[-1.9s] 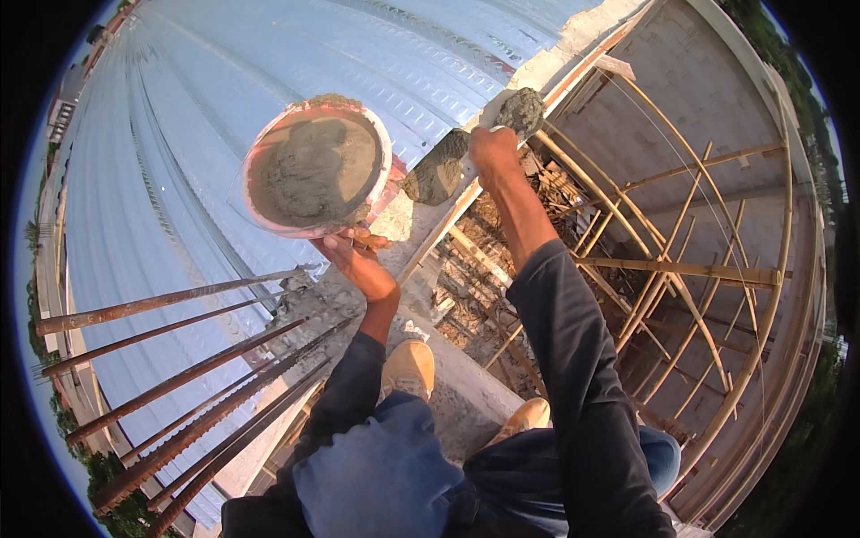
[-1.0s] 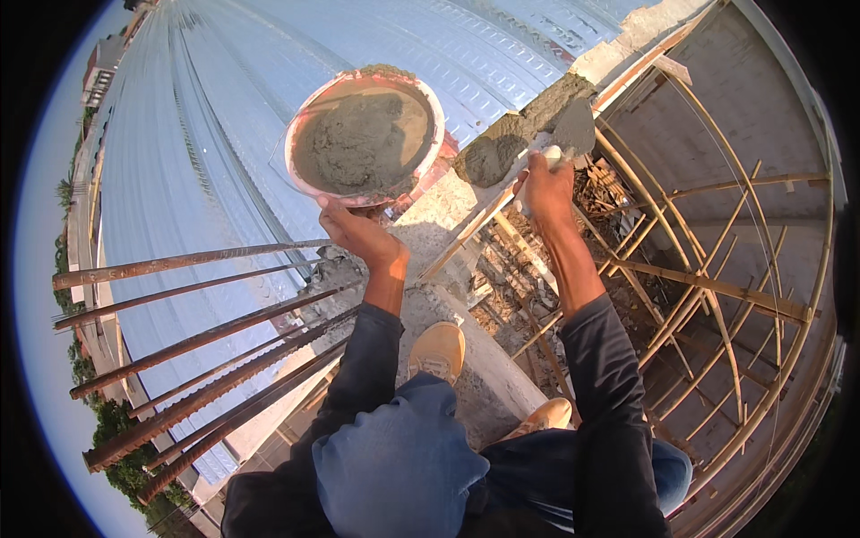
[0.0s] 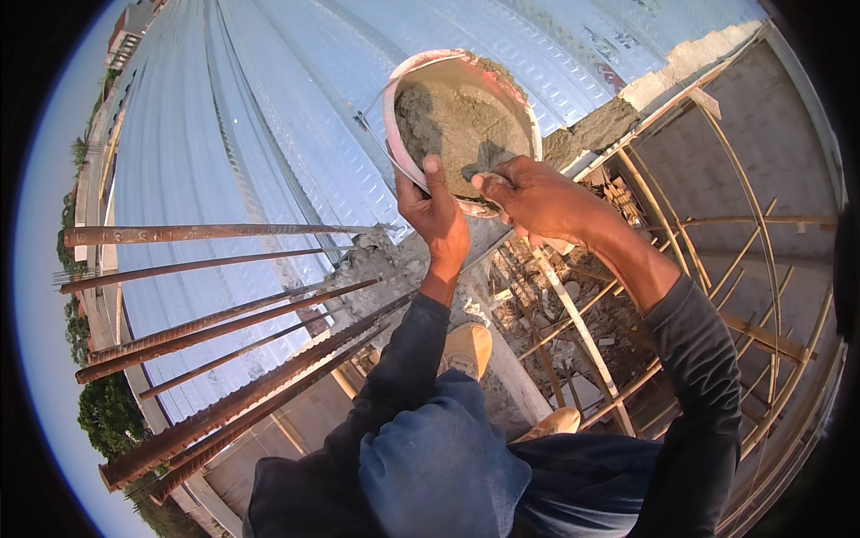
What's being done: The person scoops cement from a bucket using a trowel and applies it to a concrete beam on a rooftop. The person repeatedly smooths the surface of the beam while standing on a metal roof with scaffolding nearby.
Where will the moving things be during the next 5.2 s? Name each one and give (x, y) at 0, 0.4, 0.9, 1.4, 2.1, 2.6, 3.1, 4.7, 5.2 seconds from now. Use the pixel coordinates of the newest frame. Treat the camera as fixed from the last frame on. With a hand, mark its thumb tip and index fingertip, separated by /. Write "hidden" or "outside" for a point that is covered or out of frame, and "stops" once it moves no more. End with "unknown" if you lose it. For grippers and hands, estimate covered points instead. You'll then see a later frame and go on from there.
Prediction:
pink cement bucket: (461, 132) (425, 134) (431, 137) (431, 137) (431, 137) (431, 137) (431, 137) (468, 143) (469, 143)
metal trowel with pale handle: (486, 164) (479, 155) (542, 249) (492, 213) (501, 251) (511, 218) (520, 240) (508, 169) (505, 181)
left hand: (435, 153)/(407, 120) (354, 184)/(371, 153) (465, 299)/(477, 299) (495, 340)/(493, 341) (444, 276)/(443, 274) (451, 265)/(413, 248) (415, 231)/(403, 231) (428, 175)/(423, 150) (403, 163)/(394, 137)
right hand: (470, 178)/(494, 201) (500, 153)/(515, 184) (595, 250)/(609, 278) (558, 238)/(548, 215) (546, 294)/(551, 271) (542, 243)/(555, 235) (551, 266)/(563, 263) (522, 201)/(544, 198) (502, 212)/(517, 206)

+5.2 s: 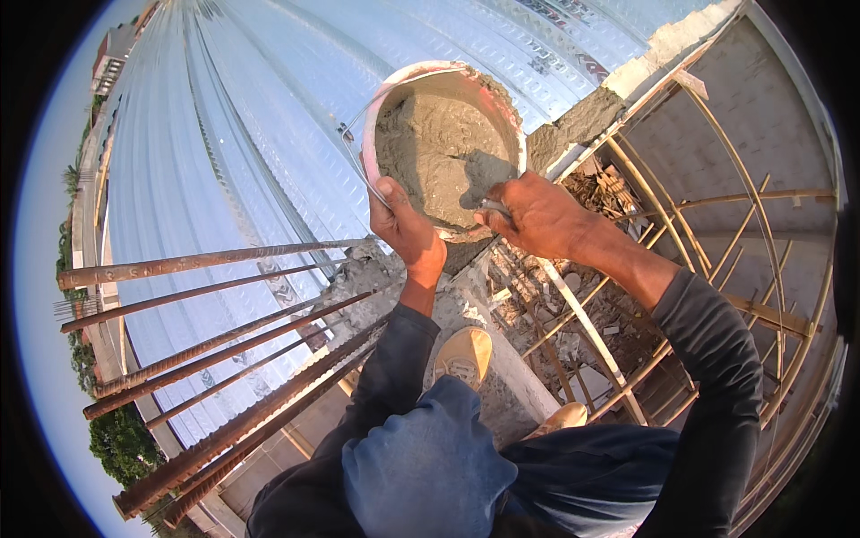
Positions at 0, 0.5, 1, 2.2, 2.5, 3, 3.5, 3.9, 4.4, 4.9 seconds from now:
pink cement bucket: (445, 151) (410, 154) (440, 153) (409, 143) (409, 143) (417, 141) (428, 148) (409, 149) (477, 159) (443, 147)
metal trowel with pale handle: (484, 186) (453, 154) (486, 162) (615, 155) (634, 85) (627, 101) (607, 113) (630, 154) (508, 155) (457, 189)
left hand: (380, 177)/(370, 152) (354, 198)/(381, 199) (393, 195)/(381, 167) (336, 186)/(342, 167) (346, 182)/(352, 163) (335, 186)/(343, 167) (327, 181)/(332, 157) (326, 183)/(326, 164) (390, 175)/(406, 163) (370, 179)/(372, 159)
right hand: (483, 217)/(498, 209) (512, 179)/(519, 154) (511, 189)/(530, 187) (643, 198)/(636, 224) (627, 100)/(631, 113) (624, 112)/(615, 121) (573, 131)/(563, 131) (605, 182)/(615, 184) (528, 169)/(543, 171) (465, 213)/(490, 211)

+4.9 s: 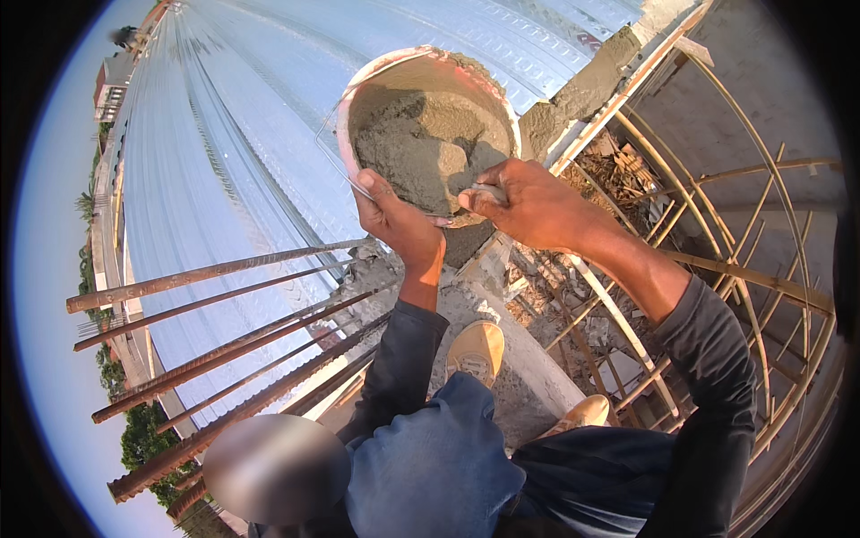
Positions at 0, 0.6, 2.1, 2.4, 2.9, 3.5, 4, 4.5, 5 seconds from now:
pink cement bucket: (427, 136) (397, 137) (406, 132) stops
metal trowel with pale handle: (454, 179) (544, 165) (577, 171) (539, 152) (550, 156) (514, 167) (566, 143) (582, 141) (628, 160)
left hand: (363, 177)/(368, 156) (331, 195)/(342, 170) (495, 118)/(493, 78) (492, 114)/(499, 90) (489, 98)/(504, 95) (480, 102)/(501, 90) (483, 103)/(495, 94) (491, 108)/(488, 97) (526, 124)/(525, 100)
right hand: (463, 203)/(493, 198) (570, 218)/(573, 245) (549, 208)/(536, 213) (503, 181)/(495, 178) (536, 185)/(524, 202) (516, 214)/(503, 209) (573, 167)/(573, 188) (585, 147)/(579, 170) (620, 202)/(627, 199)

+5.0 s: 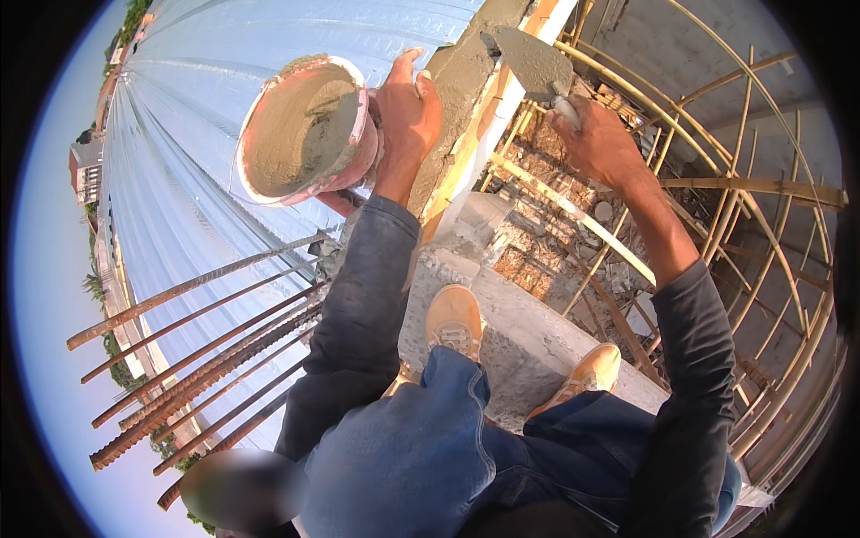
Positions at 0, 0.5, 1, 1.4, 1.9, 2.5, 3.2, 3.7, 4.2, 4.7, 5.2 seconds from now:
pink cement bucket: (306, 130) (306, 130) (297, 138) (330, 125) (331, 129) (307, 141) (307, 141) (308, 139) (307, 139) (354, 128) (356, 134)
metal trowel with pale handle: (540, 73) (460, 157) (322, 72) (351, 108) (355, 163) (437, 58) outside (501, 21) (457, 133) (379, 103) (397, 157)
left hand: (422, 77)/(416, 55) (406, 249)/(390, 236) (294, 203)/(300, 195) (350, 189)/(326, 177) (347, 196)/(316, 179) (321, 203)/(302, 194) (319, 207)/(306, 200) (319, 203)/(301, 195) (319, 199)/(303, 189) (366, 202)/(346, 186) (369, 209)/(354, 199)
right hand: (544, 118)/(558, 114) (490, 236)/(507, 217) (403, 93)/(410, 66) (393, 116)/(410, 107) (380, 172)/(424, 170) (493, 82)/(520, 126) outside (508, 34)/(515, 63) (475, 166)/(495, 181) (426, 99)/(425, 80) (418, 178)/(440, 165)

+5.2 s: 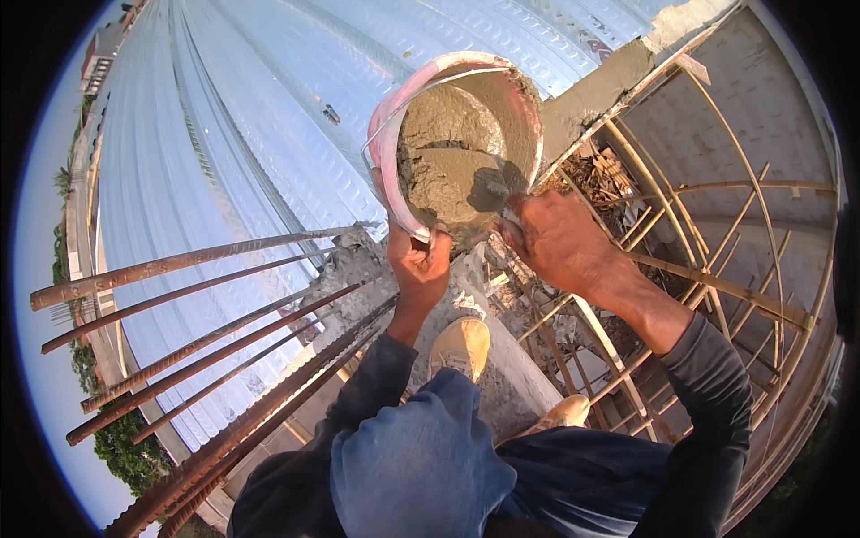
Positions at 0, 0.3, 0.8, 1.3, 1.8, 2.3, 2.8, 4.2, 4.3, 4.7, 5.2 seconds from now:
pink cement bucket: (454, 148) (446, 141) (395, 124) stops
metal trowel with pale handle: (492, 192) (461, 193) (554, 204) (477, 238) (450, 264) (464, 222) (526, 180) (577, 132) (582, 132) (579, 145) (573, 167)
left hand: (437, 227)/(427, 211) (420, 204)/(385, 167) (353, 192)/(357, 174) (471, 332)/(474, 325) (479, 329)/(479, 322) (479, 315)/(479, 306) (465, 255)/(445, 224) (386, 238)/(362, 221) (364, 236)/(339, 217) (356, 224)/(324, 203) (325, 197)/(318, 186)
right hand: (509, 222)/(527, 216) (494, 222)/(513, 232) (610, 237)/(616, 263) (535, 286)/(544, 257) (504, 282)/(505, 270) (505, 234)/(520, 232) (570, 192)/(584, 184) (598, 147)/(614, 156) (599, 150)/(613, 157) (623, 148)/(636, 155) (622, 201)/(618, 197)

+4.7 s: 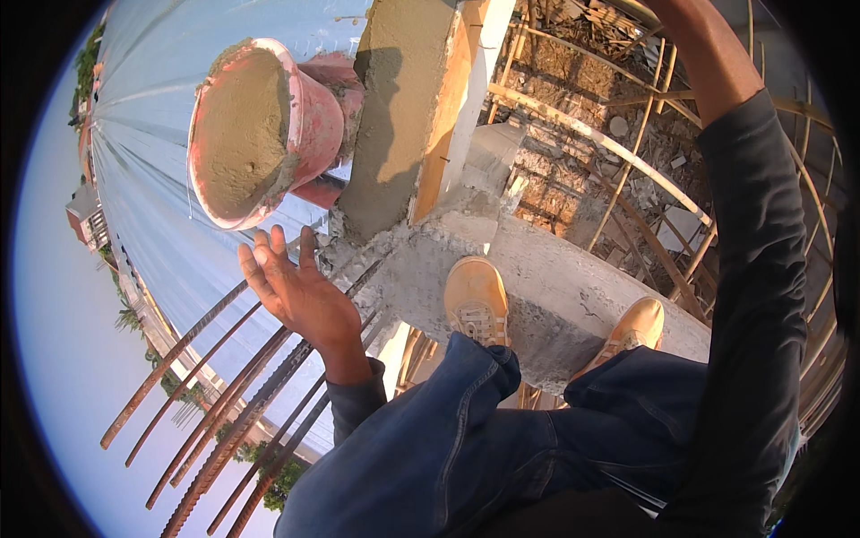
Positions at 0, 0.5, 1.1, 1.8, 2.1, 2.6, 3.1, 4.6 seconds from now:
pink cement bucket: (258, 132) (258, 132) (250, 139) (273, 117) (255, 128) (251, 138) stops
metal trowel with pale handle: (446, 1) (432, 33) (307, 24) (319, 150) (382, 103) (392, 46) (421, 60) (428, 109)
left hand: (259, 254)/(248, 242) (233, 244)/(238, 230) (235, 197)/(232, 181) (241, 203)/(256, 162) (219, 216)/(231, 178) (217, 213)/(224, 186) (213, 222)/(219, 190) (213, 220)/(227, 188)
right hand: outside (546, 28)/(547, 27) (420, 2)/outside (380, 143)/(411, 111) (467, 98)/(513, 70) (475, 3)/outside (485, 72)/(489, 74) (477, 138)/(507, 142)

